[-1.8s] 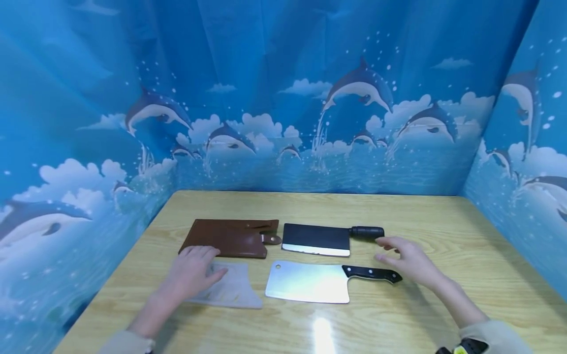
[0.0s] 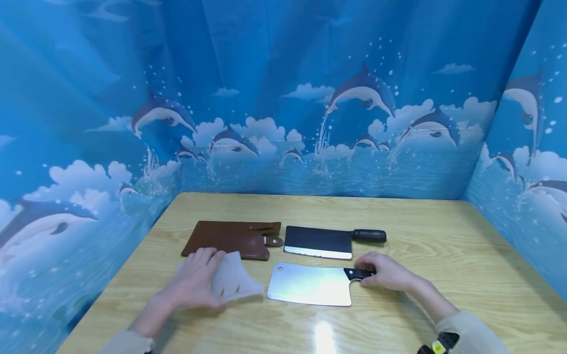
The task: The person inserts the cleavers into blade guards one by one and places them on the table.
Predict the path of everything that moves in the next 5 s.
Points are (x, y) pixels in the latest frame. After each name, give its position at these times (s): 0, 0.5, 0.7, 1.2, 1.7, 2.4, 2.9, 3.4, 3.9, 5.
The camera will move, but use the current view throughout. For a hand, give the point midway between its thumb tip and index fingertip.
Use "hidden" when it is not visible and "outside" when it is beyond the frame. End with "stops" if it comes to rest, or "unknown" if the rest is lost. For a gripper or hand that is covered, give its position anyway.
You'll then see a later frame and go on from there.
translucent white plastic blade guard: (223, 278) (227, 272) (230, 271) (243, 267) (251, 269) (256, 268) (258, 264) (258, 264) (252, 263) (251, 277)
silver cleaver with riveted black handle: (326, 283) (329, 283) (333, 284) (337, 270) (334, 258) (335, 253) (334, 252) (333, 254) (333, 259) (336, 278)
left hand: (224, 278) (230, 269) (233, 268) (245, 265) (255, 268) (261, 266) (264, 263) (264, 263) (258, 262) (257, 277)
right hand: (356, 276) (360, 279) (365, 279) (365, 268) (363, 259) (364, 252) (360, 253) (359, 255) (360, 259) (362, 269)

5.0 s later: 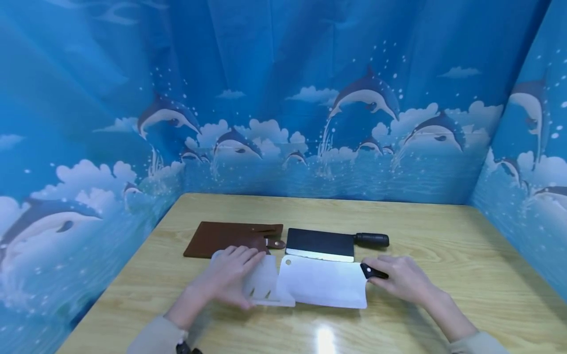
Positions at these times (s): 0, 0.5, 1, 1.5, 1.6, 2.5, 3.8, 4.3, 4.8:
translucent white plastic blade guard: (252, 278) (254, 279) (258, 278) (260, 283) (259, 283) (261, 292) (263, 296) (262, 293) (278, 298)
silver cleaver with riveted black handle: (338, 281) (340, 284) (336, 284) (332, 288) (332, 288) (339, 303) (337, 311) (337, 307) (324, 302)
left hand: (259, 279) (262, 279) (264, 278) (266, 284) (266, 283) (266, 292) (267, 297) (267, 294) (281, 299)
right hand: (365, 272) (366, 276) (362, 275) (356, 276) (356, 276) (365, 292) (364, 304) (363, 298) (350, 295)

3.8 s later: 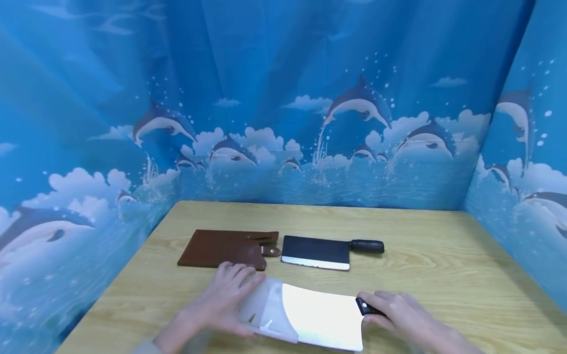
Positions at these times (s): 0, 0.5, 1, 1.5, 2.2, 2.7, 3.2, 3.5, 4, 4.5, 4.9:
translucent white plastic blade guard: (258, 304) (257, 301) (274, 305) (286, 301) (279, 298) (265, 291) (260, 295) (260, 294) (259, 295) (253, 297) (253, 297)
silver cleaver with riveted black handle: (333, 318) (333, 313) (319, 309) (301, 301) (294, 298) (281, 291) (274, 294) stops
left hand: (262, 305) (262, 302) (277, 307) (288, 302) (282, 299) (268, 291) (264, 295) (264, 294) (265, 295) (252, 271) (229, 241)
right hand: (360, 310) (359, 304) (345, 301) (326, 293) (317, 288) (323, 281) (315, 287) (314, 286) (313, 286) (321, 274) (352, 249)

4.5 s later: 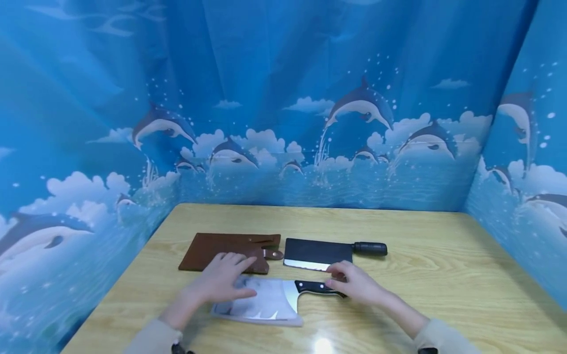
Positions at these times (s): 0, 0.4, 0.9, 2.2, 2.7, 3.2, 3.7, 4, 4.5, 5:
brown leather cleaver sheath: (231, 249) (231, 249) (236, 254) (226, 254) (211, 249) (232, 254) (243, 255) (247, 256) (250, 259) (252, 257)
black-bladed cleaver with round handle: (330, 254) (330, 254) (330, 254) (332, 256) (331, 255) (334, 257) (343, 254) (343, 253) (341, 254) (335, 259)
left hand: (255, 275) (231, 244) (231, 253) (222, 256) (210, 251) (228, 254) (241, 256) (245, 257) stops
right hand: (325, 278) (355, 252) (367, 239) (353, 249) (354, 252) (360, 252) (371, 251) (373, 248) (370, 246) (364, 250)

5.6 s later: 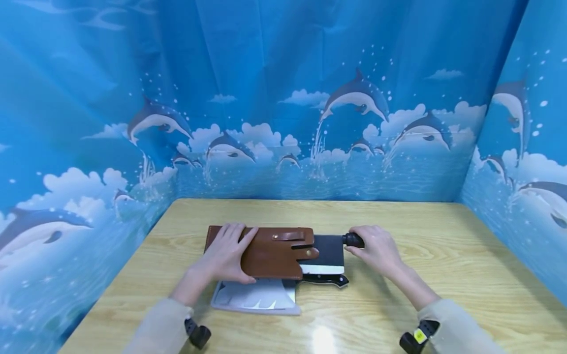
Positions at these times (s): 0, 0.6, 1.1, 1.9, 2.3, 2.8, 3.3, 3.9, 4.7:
brown leather cleaver sheath: (260, 253) (254, 252) (261, 252) (267, 255) (264, 252) (267, 255) (273, 255) (276, 252) (281, 249)
black-bladed cleaver with round handle: (322, 252) (318, 252) (319, 253) (327, 245) (325, 241) (328, 240) (335, 239) (337, 238) (340, 233)
left hand: (255, 254) (249, 254) (257, 253) (262, 255) (260, 253) (263, 257) (267, 257) unknown
right hand: (348, 242) (350, 241) (344, 241) (342, 242) (341, 239) (334, 240) (330, 240) (328, 240) (333, 235)

